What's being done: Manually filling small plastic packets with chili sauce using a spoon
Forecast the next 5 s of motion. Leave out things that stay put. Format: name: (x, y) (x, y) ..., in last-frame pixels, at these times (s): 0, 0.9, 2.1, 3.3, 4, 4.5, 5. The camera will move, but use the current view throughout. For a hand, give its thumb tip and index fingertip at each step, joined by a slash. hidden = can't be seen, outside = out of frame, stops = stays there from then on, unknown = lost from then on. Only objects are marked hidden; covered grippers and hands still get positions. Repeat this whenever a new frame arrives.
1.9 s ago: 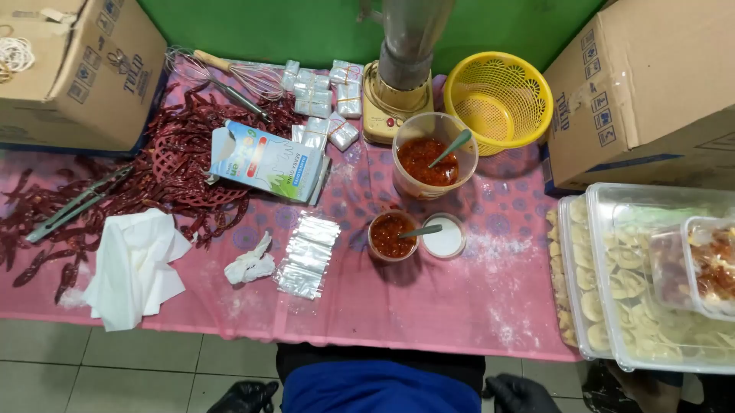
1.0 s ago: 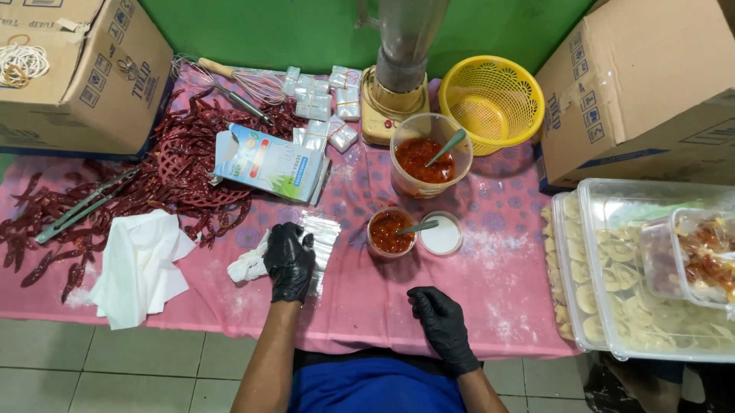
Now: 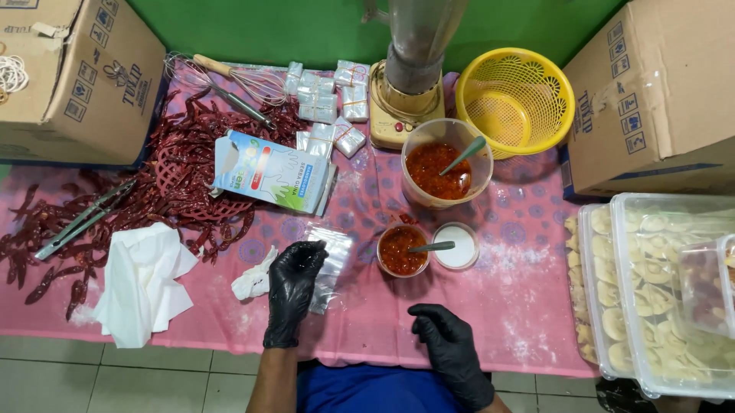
small clear plastic packet: (330, 242) (338, 257) (405, 285) hidden (420, 310) (414, 303) (405, 304)
left hand: (325, 255)/(321, 244) (319, 255)/(308, 242) (402, 295)/(392, 300) (358, 281)/(355, 281) (412, 305)/(414, 300) (398, 306)/(385, 284) (400, 306)/(399, 308)
right hand: (420, 319)/(412, 310) (402, 312)/(394, 305) (430, 302)/(421, 279) (469, 289)/(466, 284) (431, 299)/(430, 293) (427, 298)/(427, 293) (419, 305)/(416, 292)

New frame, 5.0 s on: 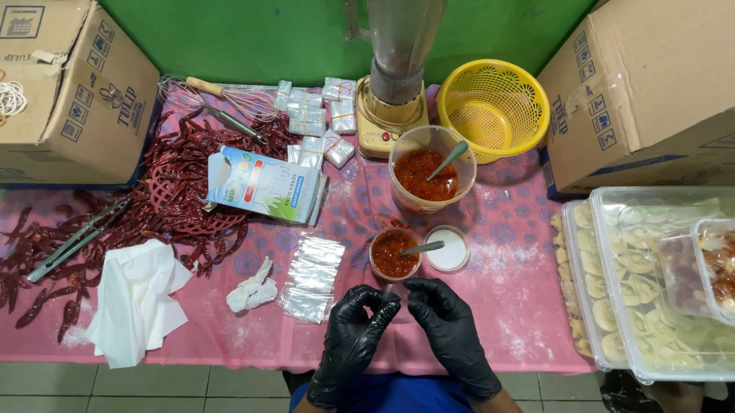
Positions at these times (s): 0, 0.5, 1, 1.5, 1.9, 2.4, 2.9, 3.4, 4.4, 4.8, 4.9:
small clear plastic packet: (399, 301) (397, 308) (394, 309) (389, 305) (398, 307) (397, 321) (403, 320) (402, 320) (402, 332) (394, 327) (393, 313)
left hand: (394, 301)/(393, 303) (401, 310)/(387, 299) (391, 313)/(395, 310) (394, 318)/(383, 314) (398, 330)/(399, 331) (384, 323)/(372, 308) (382, 323)/(376, 308) (386, 330)/(371, 317) (390, 328)/(397, 313) (379, 321)/(379, 311) (379, 322)/(378, 315)
right hand: (412, 301)/(409, 289) (408, 305)/(408, 303) (406, 315)/(408, 301) (412, 319)/(403, 311) (411, 317)/(406, 311) (413, 325)/(405, 328) (422, 323)/(415, 326) (422, 323)/(418, 325) (411, 329)/(426, 342) (409, 331)/(415, 346) (409, 335)/(420, 319)

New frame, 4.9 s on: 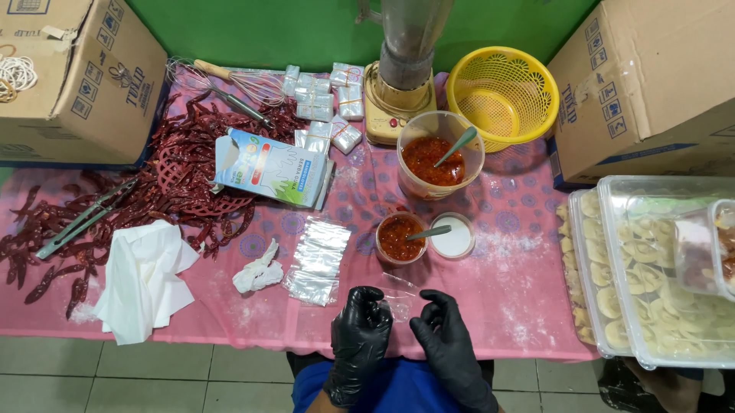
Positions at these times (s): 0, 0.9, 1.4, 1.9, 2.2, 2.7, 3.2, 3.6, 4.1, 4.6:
small clear plastic packet: (396, 298) (399, 311) (398, 308) (402, 314) (398, 310) (394, 320) (386, 311) (379, 302) (370, 292) (364, 277)
left hand: (382, 307)/(382, 299) (391, 324)/(394, 318) (391, 305)/(388, 307) (399, 298)/(400, 300) (405, 303)/(403, 295) (420, 344)/(406, 284) (397, 303)/(399, 300) (393, 297)/(393, 291) (386, 284)/(380, 273) (382, 273)/(371, 257)
right hand: (412, 320)/(422, 304) (414, 303)/(423, 287) (412, 333)/(408, 307) (423, 339)/(408, 323) (417, 326)/(411, 304) (433, 332)/(407, 320) (421, 311)/(419, 286) (423, 247)/(418, 233) (450, 254)/(443, 242) (473, 242)/(461, 239)

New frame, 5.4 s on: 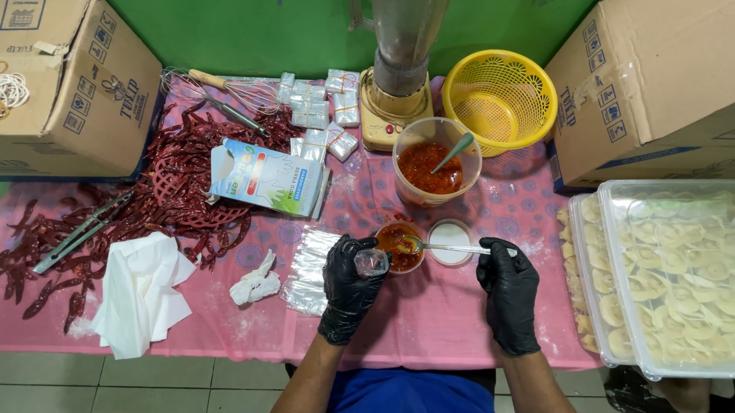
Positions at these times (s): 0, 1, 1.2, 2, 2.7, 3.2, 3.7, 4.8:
small clear plastic packet: (371, 263) (373, 262) (372, 263) (356, 263) (361, 263) (369, 264) (369, 264) (378, 272)
long metal spoon: (455, 248) (411, 285) (412, 290) (426, 255) (446, 250) (444, 255) (407, 291) (404, 293)
left hand: (386, 256)/(372, 243) (387, 257)/(377, 248) (386, 257)/(376, 247) (373, 255)/(362, 248) (374, 255)/(367, 247) (384, 260)/(373, 247) (383, 261)/(374, 249) (389, 270)/(382, 257)
right hand: (497, 246)/(484, 244) (446, 304)/(435, 292) (448, 315)/(437, 301) (458, 253)/(447, 249) (489, 248)/(474, 246) (493, 249)/(476, 246) (444, 315)/(435, 301) (439, 303)/(425, 294)

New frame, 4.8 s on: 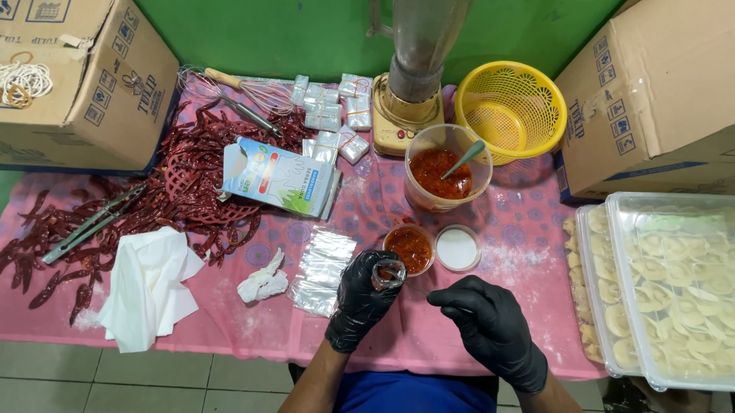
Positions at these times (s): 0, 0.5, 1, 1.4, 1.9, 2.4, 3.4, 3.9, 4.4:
small clear plastic packet: (388, 274) (397, 285) (376, 274) (368, 265) (401, 280) (407, 272) (414, 282) stops
long metal spoon: (419, 294) (422, 287) (469, 258) (433, 253) (438, 245) stops
left hand: (400, 272)/(393, 260) (410, 279)/(402, 265) (391, 269)/(383, 258) (395, 263)/(388, 248) (416, 283)/(398, 230) (391, 269)/(395, 261) (414, 286)/(416, 279) (413, 284)/(411, 282) (407, 283)/(408, 284)
right hand: (451, 306)/(438, 297) (445, 295)/(432, 287) (514, 259)/(494, 256) (449, 247)/(445, 241) (401, 294)/(403, 259) (408, 287)/(407, 248) (410, 281)/(409, 265) (411, 285)/(413, 268) (432, 276)/(432, 272)

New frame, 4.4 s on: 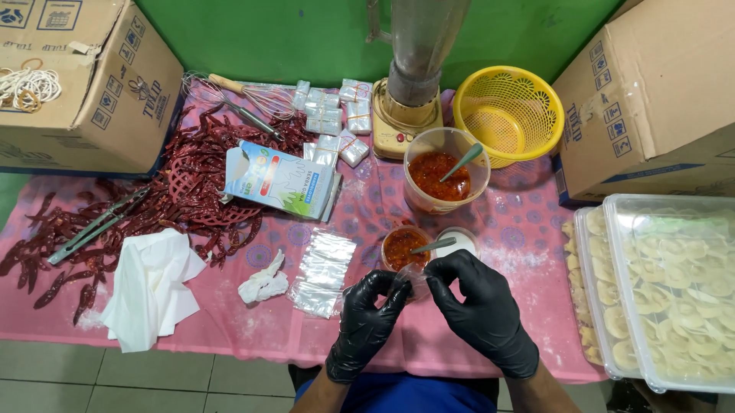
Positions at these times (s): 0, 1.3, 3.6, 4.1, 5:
small clear plastic packet: (411, 283) (409, 303) (372, 298) (374, 303) (373, 305)
empty clear rectangular plastic container: hidden (718, 261) (718, 261) (577, 319) (522, 288)
left hand: (405, 284)/(407, 285) (396, 304)/(398, 306) (364, 300)/(362, 300) (367, 306)/(368, 307) (365, 305)/(366, 311)
right hand: (430, 277)/(430, 272) (430, 297)/(431, 273) unknown

